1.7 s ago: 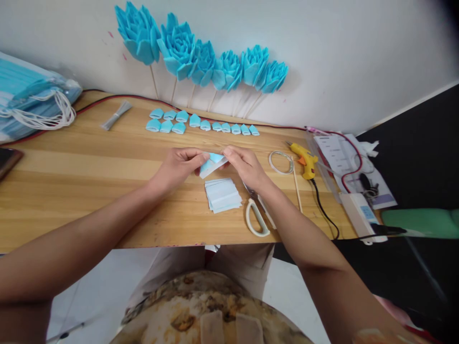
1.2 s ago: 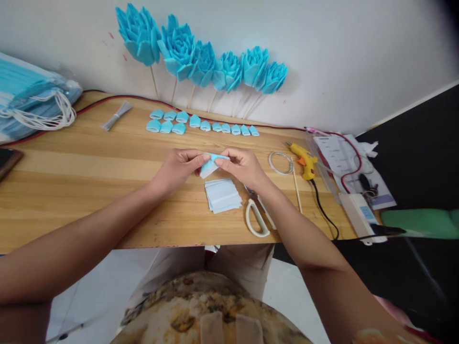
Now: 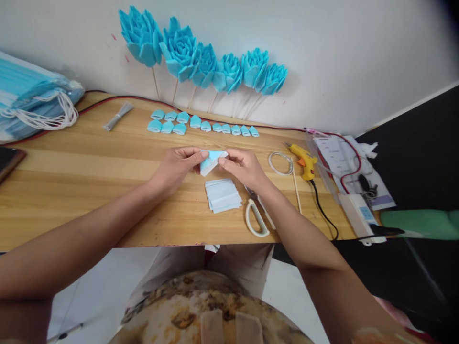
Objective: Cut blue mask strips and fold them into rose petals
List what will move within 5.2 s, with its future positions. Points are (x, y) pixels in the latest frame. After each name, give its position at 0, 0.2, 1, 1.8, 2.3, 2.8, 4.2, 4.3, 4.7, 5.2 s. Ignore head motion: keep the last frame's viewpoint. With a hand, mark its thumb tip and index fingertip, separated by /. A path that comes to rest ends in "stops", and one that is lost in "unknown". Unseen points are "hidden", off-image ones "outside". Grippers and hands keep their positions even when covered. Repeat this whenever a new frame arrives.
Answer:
folded blue mask piece: (212, 161) (211, 162) (214, 162) (215, 160) (214, 161) (219, 156) (210, 152) stops
left hand: (210, 153)/(207, 162) (211, 154)/(208, 162) (214, 156)/(209, 167) (220, 160)/(210, 170) (217, 160)/(207, 167) (215, 159)/(211, 168) (210, 154)/(204, 162) (212, 155)/(204, 163) (214, 157)/(205, 165) (217, 159)/(208, 167)
right hand: (217, 160)/(223, 168) (218, 160)/(221, 168) (217, 160)/(223, 167) (218, 159)/(224, 166) (216, 162)/(221, 168) (221, 157)/(227, 163) (217, 161)/(209, 159) (215, 163)/(210, 164) (215, 160)/(216, 161) (214, 161)/(211, 145)

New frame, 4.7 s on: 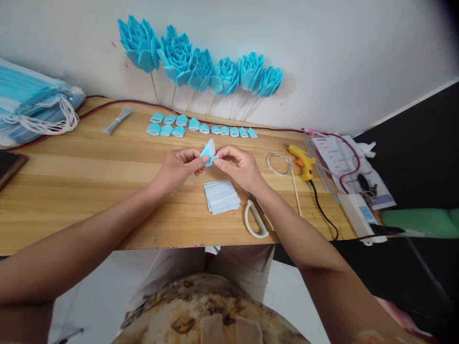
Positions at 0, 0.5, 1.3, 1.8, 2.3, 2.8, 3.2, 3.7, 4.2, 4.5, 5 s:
folded blue mask piece: (209, 153) (210, 155) (212, 165) (210, 166) (211, 164) (211, 170) (211, 167) (212, 166) (209, 161) stops
left hand: (212, 159)/(203, 167) (214, 161)/(206, 169) (214, 169)/(205, 174) (215, 167)/(206, 174) (214, 169)/(205, 174) (215, 171)/(204, 176) (216, 166)/(206, 174) (217, 164)/(207, 174) (214, 162)/(205, 168) stops
right hand: (213, 162)/(214, 163) (213, 163)/(209, 147) (212, 163)/(212, 161) (218, 160)/(208, 159) (217, 159)/(209, 152) (214, 162)/(207, 164) (219, 160)/(203, 161) (219, 159)/(203, 160) (221, 153)/(212, 157) (218, 154)/(218, 162) (220, 153)/(219, 161)

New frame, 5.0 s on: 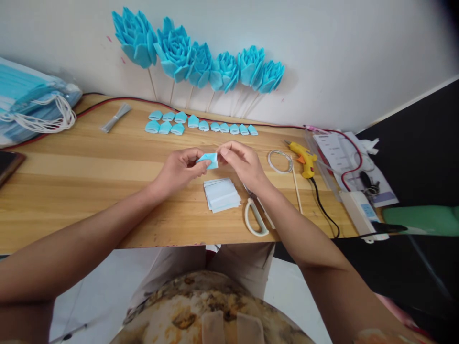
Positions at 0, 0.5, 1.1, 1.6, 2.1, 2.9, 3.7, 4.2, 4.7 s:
folded blue mask piece: (209, 161) (208, 159) (207, 157) (207, 159) (208, 160) (205, 155) (207, 159) (214, 170) (209, 167)
left hand: (212, 163)/(204, 170) (213, 160)/(204, 167) (211, 159)/(204, 165) (213, 162)/(205, 167) (213, 162)/(204, 169) (207, 157)/(201, 161) (210, 162)/(204, 166) (219, 173)/(209, 178) (215, 166)/(206, 175)
right hand: (219, 151)/(218, 158) (214, 160)/(219, 164) (218, 153)/(219, 161) (216, 158)/(217, 160) (216, 157)/(217, 160) (245, 131)/(237, 136) (250, 178)/(247, 181) (250, 167)/(243, 165) (222, 165)/(213, 160)

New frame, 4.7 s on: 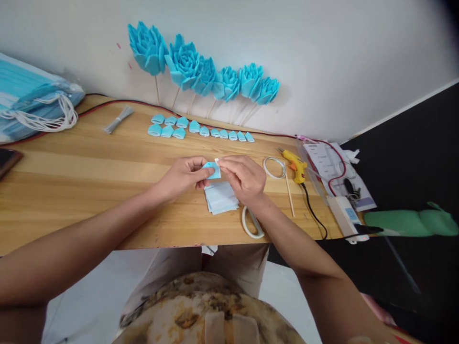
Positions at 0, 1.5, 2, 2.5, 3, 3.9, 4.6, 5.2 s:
folded blue mask piece: (212, 170) (210, 168) (208, 166) (212, 175) (215, 163) (208, 156) (211, 162) (215, 169)
left hand: (217, 170)/(209, 178) (217, 169)/(212, 174) (211, 161)/(208, 171) (217, 167)/(209, 176) (217, 167)/(208, 171) (208, 161)/(204, 167) (214, 165)/(207, 174) (218, 171)/(208, 181)
right hand: (225, 169)/(216, 164) (218, 170)/(212, 170) (215, 174)/(209, 167) (219, 171)/(214, 151) (221, 169)/(216, 151) (240, 185)/(238, 181) (243, 174)/(240, 174) (225, 164)/(220, 164)

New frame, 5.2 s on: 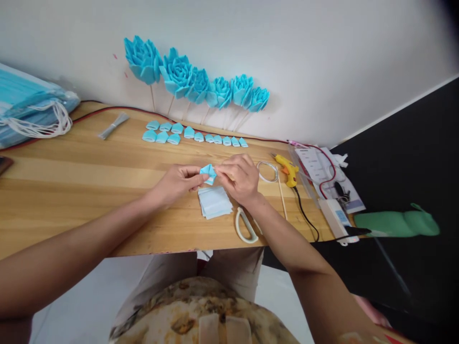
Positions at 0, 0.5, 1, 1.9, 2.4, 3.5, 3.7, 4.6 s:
left hand: (211, 177)/(201, 186) (212, 177)/(202, 186) (210, 176)/(203, 185) (210, 173)/(206, 183) (213, 171)/(203, 184) (206, 166)/(201, 176) (209, 171)/(203, 180) (213, 180)/(201, 185)
right hand: (217, 169)/(213, 169) (218, 170)/(214, 172) (215, 172)/(210, 173) (209, 181)/(206, 163) (217, 168)/(215, 169) (220, 167)/(213, 155) (208, 177)/(203, 160) (212, 171)/(210, 156)

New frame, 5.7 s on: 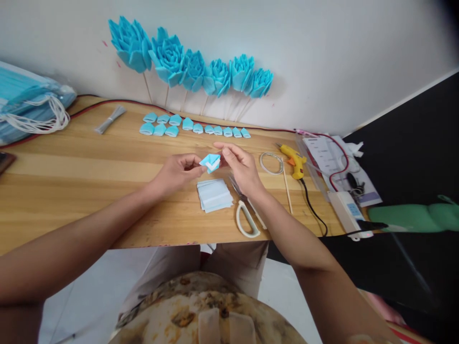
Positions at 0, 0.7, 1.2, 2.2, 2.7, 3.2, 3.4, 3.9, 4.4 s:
folded blue mask piece: (210, 162) (190, 150) (189, 145) (183, 133) stops
white-handled scissors: (246, 208) (246, 208) (246, 208) (246, 208) (246, 208) (246, 208) (244, 205) (255, 197) (257, 197)
left hand: (210, 169)/(203, 173) (182, 153)/(180, 157) (186, 150)/(183, 154) (183, 147)/(181, 149) (189, 164)/(191, 165) (187, 164)/(190, 164) (188, 166)/(191, 166) (204, 180)/(206, 184) (206, 185)/(209, 190)
right hand: (222, 150)/(213, 146) (225, 147)/(220, 141) (229, 144)/(223, 140) (232, 141)/(225, 137) unknown

